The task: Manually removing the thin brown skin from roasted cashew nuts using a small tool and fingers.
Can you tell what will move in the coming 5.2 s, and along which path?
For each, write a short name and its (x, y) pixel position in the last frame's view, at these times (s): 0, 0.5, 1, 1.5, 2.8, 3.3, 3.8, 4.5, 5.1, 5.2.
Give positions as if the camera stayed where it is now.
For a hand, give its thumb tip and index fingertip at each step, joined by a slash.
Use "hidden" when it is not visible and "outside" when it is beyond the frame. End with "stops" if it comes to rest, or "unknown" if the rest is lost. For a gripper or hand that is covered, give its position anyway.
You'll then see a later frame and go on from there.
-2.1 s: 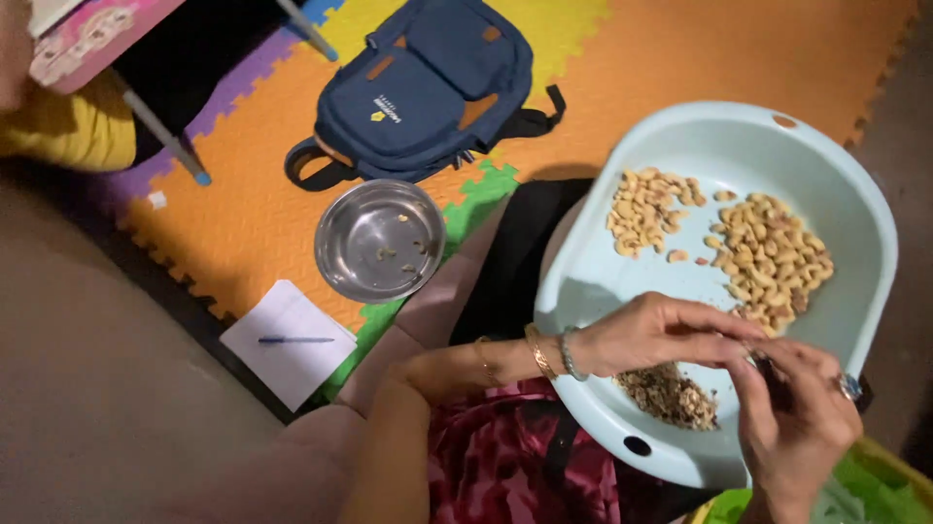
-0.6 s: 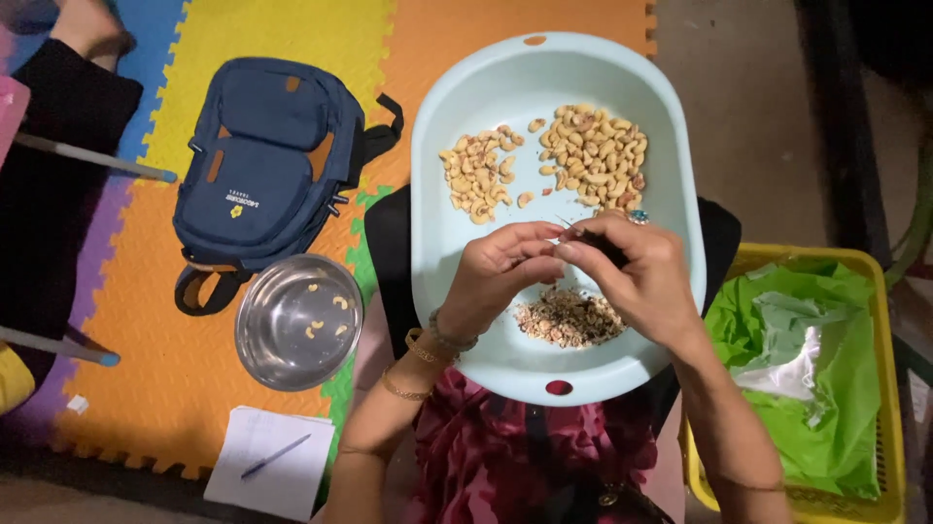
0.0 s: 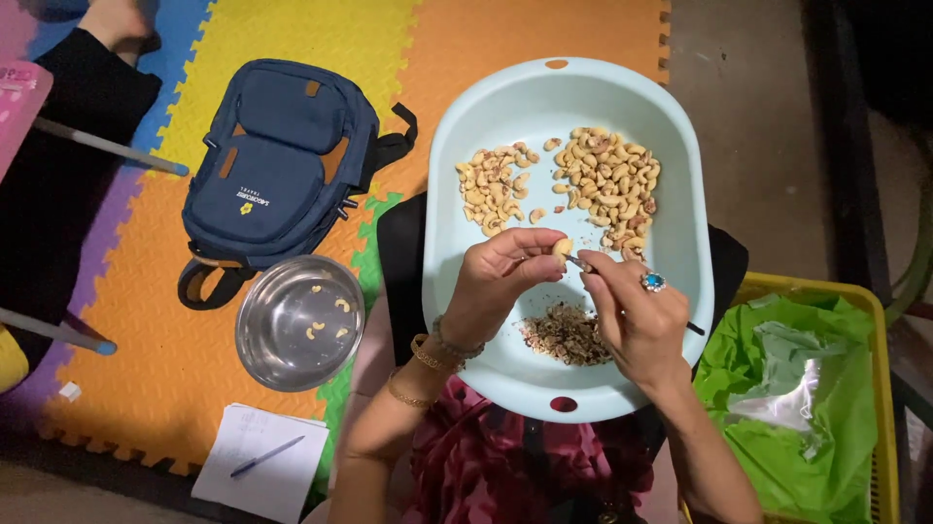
small black-handled knife: (601, 274) (597, 269) (619, 316) (613, 318) (635, 292) (627, 295) (623, 294) (627, 299) (623, 306) (622, 308)
cashew nut: (561, 249) (555, 262) hidden hidden (311, 330) stops
left hand: (556, 261)/(561, 237) (546, 272)/(549, 255) (310, 309)/(299, 301) (462, 222)/(481, 207) (592, 284)/(599, 268) (593, 288)/(593, 266) (594, 290)/(589, 270) (587, 293)/(599, 272) (597, 306)/(614, 277) (598, 302)/(612, 276)
right hand: (591, 270)/(580, 250) (586, 264)/(577, 248) (617, 321)/(616, 312) (611, 321)/(607, 314) (627, 285)/(619, 268) (622, 295)/(616, 281) (618, 289)/(612, 280) (627, 298)/(615, 285) (623, 308)/(610, 298) (621, 307)/(609, 298)

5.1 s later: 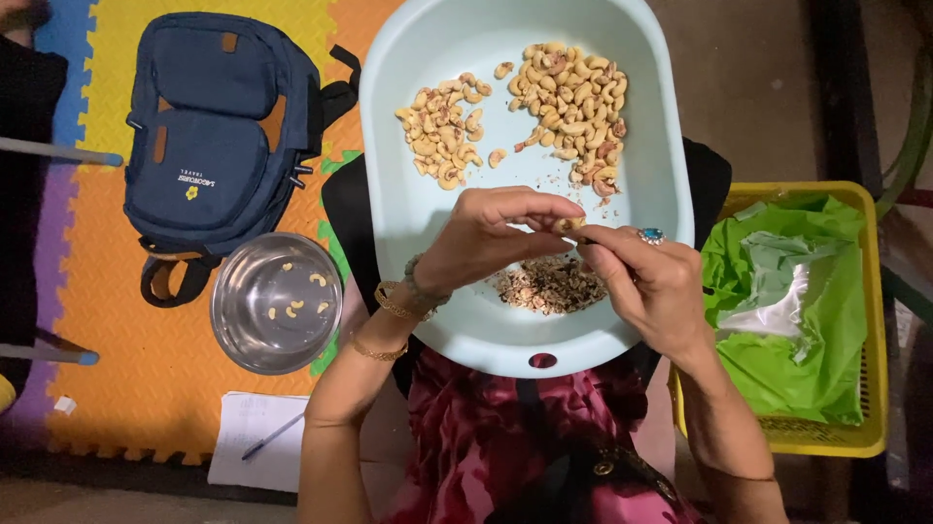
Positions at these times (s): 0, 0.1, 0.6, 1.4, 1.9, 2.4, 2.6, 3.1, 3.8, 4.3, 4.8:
cashew nut: (570, 224) (568, 224) (564, 222) (564, 226) (563, 228) (565, 229) (565, 224) (563, 226) (555, 223) stops
left hand: (561, 247)/(575, 213) (562, 244)/(574, 212) (562, 245)/(571, 210) (565, 251)/(579, 210) (566, 253)/(577, 208) (568, 256)/(576, 214) (570, 255)/(576, 212) (569, 256)/(570, 213) (552, 246)/(556, 214) (557, 247)/(551, 212) (552, 247)/(547, 215)
right hand: (591, 246)/(577, 236) (589, 245)/(575, 235) (592, 244)/(576, 234) (591, 241)/(579, 234) (591, 238)/(581, 229) (590, 244)/(583, 228) (592, 243)/(585, 225) (587, 237)/(584, 225) (595, 228)/(591, 213) (579, 240)/(575, 230) (579, 235)/(575, 225)

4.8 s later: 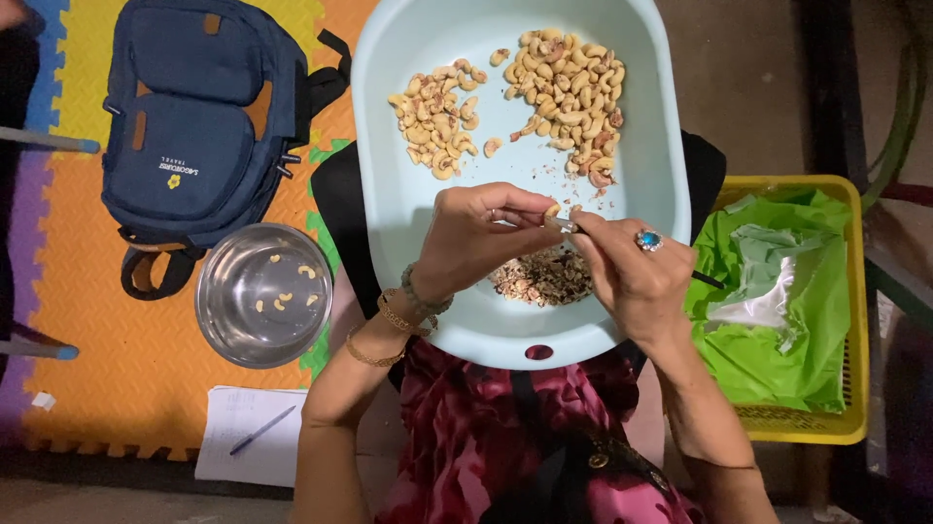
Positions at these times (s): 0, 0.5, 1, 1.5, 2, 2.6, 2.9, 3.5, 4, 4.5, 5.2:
right hand: (581, 228)/(577, 218) (581, 234)/(573, 224) (582, 223)/(577, 212) (578, 230)/(578, 222) (580, 227)/(578, 222) (579, 220)/(575, 213) (587, 204)/(586, 201) (586, 225)/(581, 218) (583, 213)/(577, 209) (597, 210)/(576, 208) (592, 217)/(576, 214)

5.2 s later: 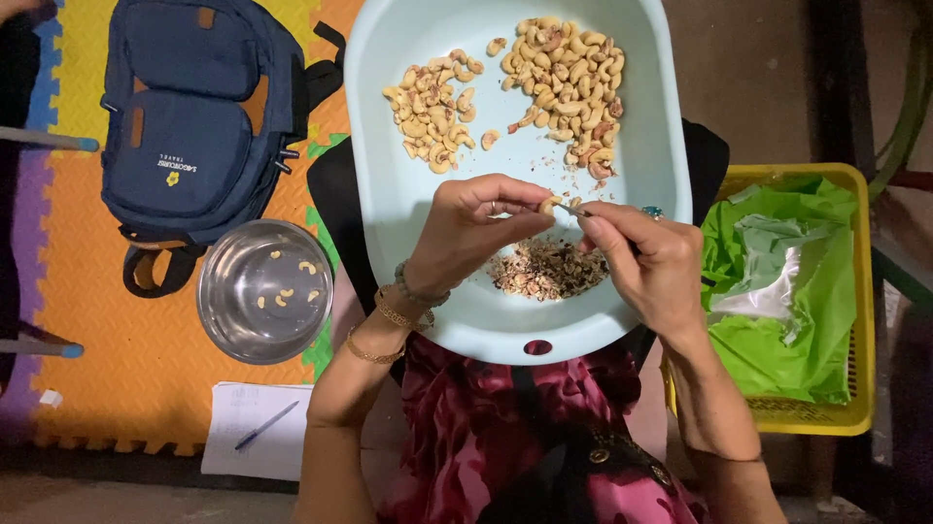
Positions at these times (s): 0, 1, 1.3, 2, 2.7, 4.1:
left hand: (546, 226)/(549, 198) (557, 223)/(552, 196) (547, 222)/(552, 194) (543, 231)/(557, 200) (546, 224)/(567, 196) (553, 222)/(569, 187)

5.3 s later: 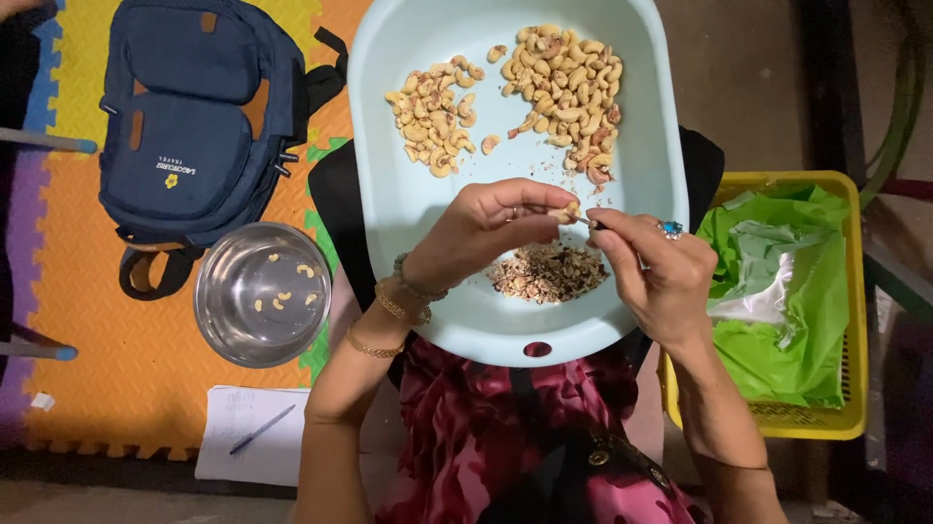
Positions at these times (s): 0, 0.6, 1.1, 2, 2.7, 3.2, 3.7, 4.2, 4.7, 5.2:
cashew nut: (564, 214) (562, 216) (562, 215) (560, 212) (564, 212) (562, 212) (564, 211) (567, 213) (568, 214) (556, 194)
left hand: (547, 226)/(567, 200) (555, 232)/(571, 196) (556, 231)/(572, 194) (545, 227)/(561, 195) (548, 235)/(567, 209) (550, 227)/(566, 202) (556, 231)/(564, 205) (553, 230)/(560, 211) (544, 218)/(564, 208) (531, 189)/(551, 194)

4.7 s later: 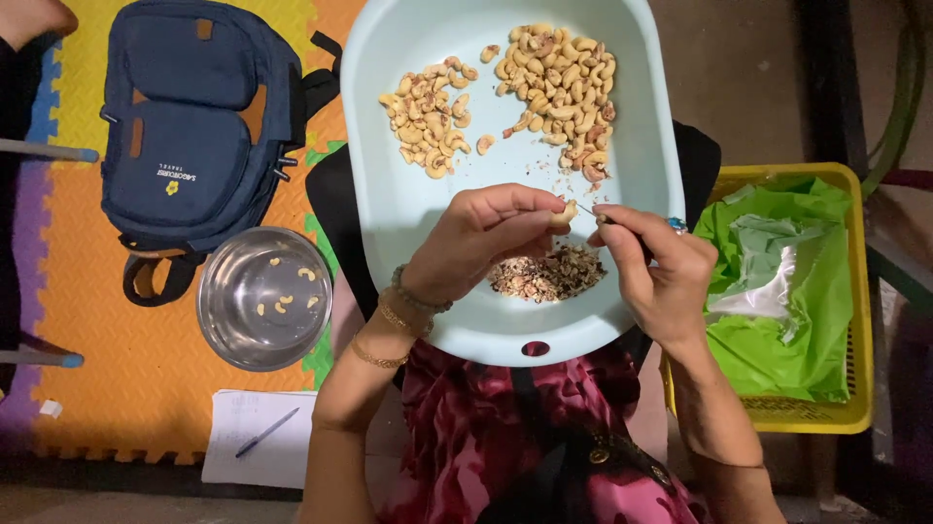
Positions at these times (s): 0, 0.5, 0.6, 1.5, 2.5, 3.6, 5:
small black-handled knife: (602, 220) (598, 214) (599, 216) (606, 214) (592, 212) (659, 215) (678, 227)
cashew nut: (564, 215) (552, 196) (557, 197) (567, 210) (551, 256) hidden (303, 293)
left hand: (540, 220)/(559, 210) (527, 191)/(548, 196) (531, 195)/(552, 194) (555, 227)/(558, 210) (536, 275)/(539, 253) (236, 269)/(236, 261) (557, 144)/(567, 145)
right hand: (607, 219)/(595, 208) (603, 214)/(588, 208) (603, 215)/(590, 206) (608, 216)/(606, 201) (596, 211)/(592, 197) (656, 216)/(654, 203) (663, 218)/(664, 203)

